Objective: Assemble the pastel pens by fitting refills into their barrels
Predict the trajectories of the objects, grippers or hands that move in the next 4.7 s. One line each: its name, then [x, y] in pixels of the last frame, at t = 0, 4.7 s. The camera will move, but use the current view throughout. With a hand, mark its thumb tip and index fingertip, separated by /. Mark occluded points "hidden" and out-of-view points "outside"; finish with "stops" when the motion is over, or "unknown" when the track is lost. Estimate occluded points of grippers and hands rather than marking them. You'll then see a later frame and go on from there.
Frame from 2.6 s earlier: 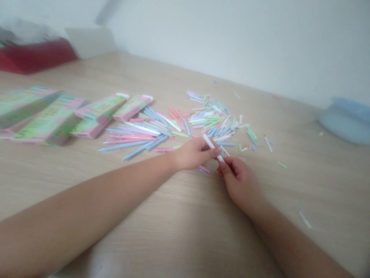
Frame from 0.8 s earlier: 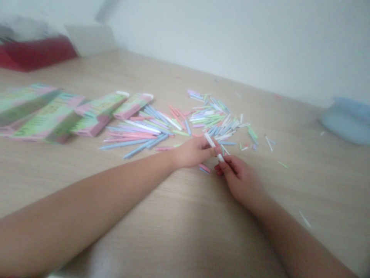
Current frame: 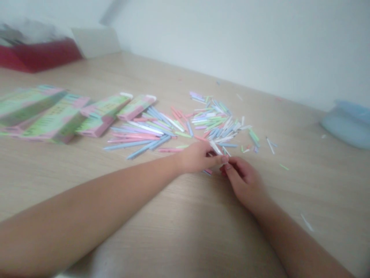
white pen: [219, 153] [174, 128]
left hand: [229, 160]/[224, 161] [223, 174]/[225, 165]

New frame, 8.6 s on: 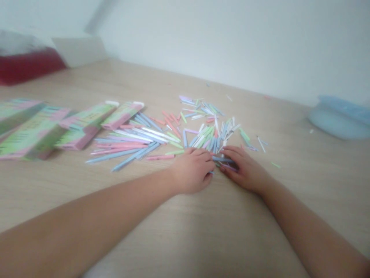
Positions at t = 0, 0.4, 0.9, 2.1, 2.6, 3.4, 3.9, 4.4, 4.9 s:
left hand: [212, 175]/[210, 172] [211, 174]/[208, 173] [213, 173]/[207, 171] [211, 174]/[212, 174] [212, 175]/[212, 175] [215, 178]/[216, 176] [217, 182]/[215, 181] [219, 183]/[215, 182] [214, 183]/[216, 182]
right hand: [223, 168]/[219, 153] [224, 166]/[218, 156] [224, 165]/[218, 156] [214, 149]/[211, 146] [216, 150]/[210, 142] [216, 140]/[212, 138] [191, 98]/[192, 96] unknown

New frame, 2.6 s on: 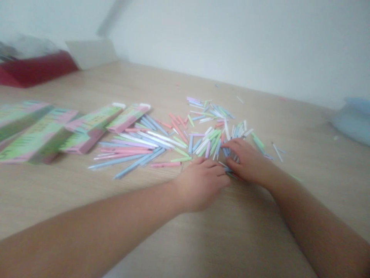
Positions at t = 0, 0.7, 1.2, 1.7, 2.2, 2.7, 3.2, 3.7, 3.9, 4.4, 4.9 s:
left hand: [221, 186]/[221, 186] [225, 190]/[226, 188] [227, 195]/[225, 193] [230, 196]/[225, 195] [224, 196]/[226, 195] [226, 194]/[229, 194] [226, 196]/[227, 193] [229, 195]/[229, 192] [229, 194]/[229, 191] [225, 195]/[230, 192] [225, 194]/[229, 192]
right hand: [226, 157]/[219, 148] [226, 146]/[221, 143] [200, 100]/[200, 97] unknown

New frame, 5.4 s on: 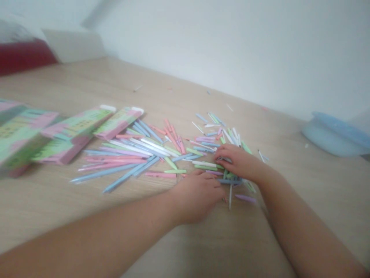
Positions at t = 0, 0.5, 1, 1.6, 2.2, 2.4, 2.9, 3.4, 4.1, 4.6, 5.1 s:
blue pen: [230, 181] [230, 181] hidden hidden [226, 177] [223, 181] [221, 181] [220, 181] [224, 193] [223, 180] [221, 180]
left hand: [217, 201]/[221, 199] [217, 201]/[221, 198] [217, 203]/[221, 201] [219, 201]/[224, 200] [218, 189]/[220, 188] [218, 184]/[222, 179] [216, 183]/[218, 181] [214, 182]/[218, 179] [223, 188]/[219, 180] [213, 180]/[213, 178] [212, 179]/[207, 176]
right hand: [219, 161]/[215, 163] [207, 159]/[198, 152] [200, 161]/[194, 159] [177, 166]/[179, 168] [232, 174]/[227, 170] [232, 184]/[227, 180] [226, 186]/[222, 182] [225, 187]/[220, 183] [220, 198]/[215, 183] [231, 183]/[235, 171] [232, 178]/[237, 168]

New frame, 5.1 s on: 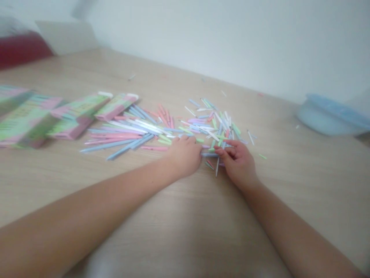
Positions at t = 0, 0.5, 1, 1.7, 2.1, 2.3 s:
blue pen: [210, 155] [207, 145] [202, 142] [200, 143] [198, 138] hidden
pink pen barrel: hidden [183, 169] [183, 179] [178, 182] [184, 169] [185, 167]
left hand: [201, 153]/[198, 152] [192, 142]/[196, 141] [185, 139]/[192, 137] [184, 141]/[191, 140] [185, 136]/[190, 134] [173, 125]/[173, 125]
right hand: [217, 150]/[224, 143] [222, 146]/[232, 142] [219, 148]/[230, 143] [178, 203]/[174, 206] [194, 175]/[184, 175] [196, 176]/[186, 176]

